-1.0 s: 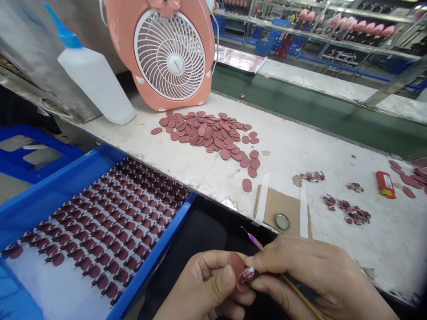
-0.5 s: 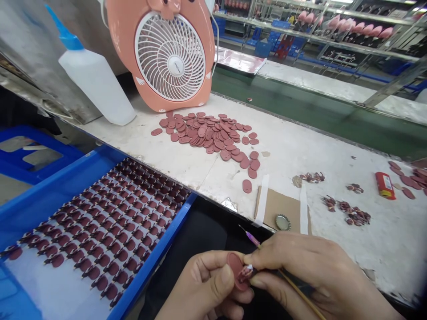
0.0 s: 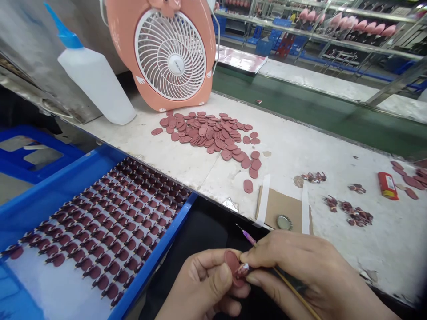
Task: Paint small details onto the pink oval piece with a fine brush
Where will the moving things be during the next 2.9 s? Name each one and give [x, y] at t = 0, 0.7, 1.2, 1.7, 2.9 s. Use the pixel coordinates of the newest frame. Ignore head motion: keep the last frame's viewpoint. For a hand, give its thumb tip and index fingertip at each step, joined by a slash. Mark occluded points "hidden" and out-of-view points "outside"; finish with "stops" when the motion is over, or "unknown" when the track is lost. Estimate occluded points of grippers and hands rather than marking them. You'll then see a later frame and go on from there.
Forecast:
fine brush with purple tip and wooden handle: [279, 273] [255, 258] [264, 274] [273, 293] [268, 272]
pink oval piece with small ornament: [235, 267] [234, 282] [231, 279] [228, 277] [220, 247]
right hand: [252, 269]/[242, 274] [250, 293]/[246, 292] unknown

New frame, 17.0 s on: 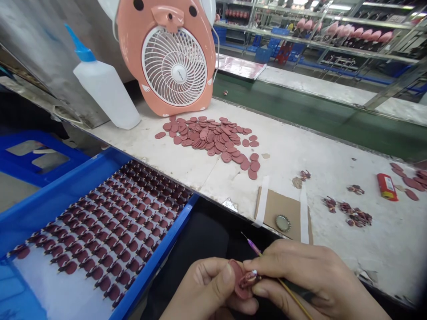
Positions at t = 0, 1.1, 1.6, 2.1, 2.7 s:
fine brush with purple tip and wooden handle: [280, 282] [253, 257] [261, 272] [269, 290] [266, 284]
pink oval piece: [240, 278] [238, 281] [236, 277] [234, 274] [229, 268]
right hand: [256, 284]/[241, 278] [258, 287]/[243, 287] unknown

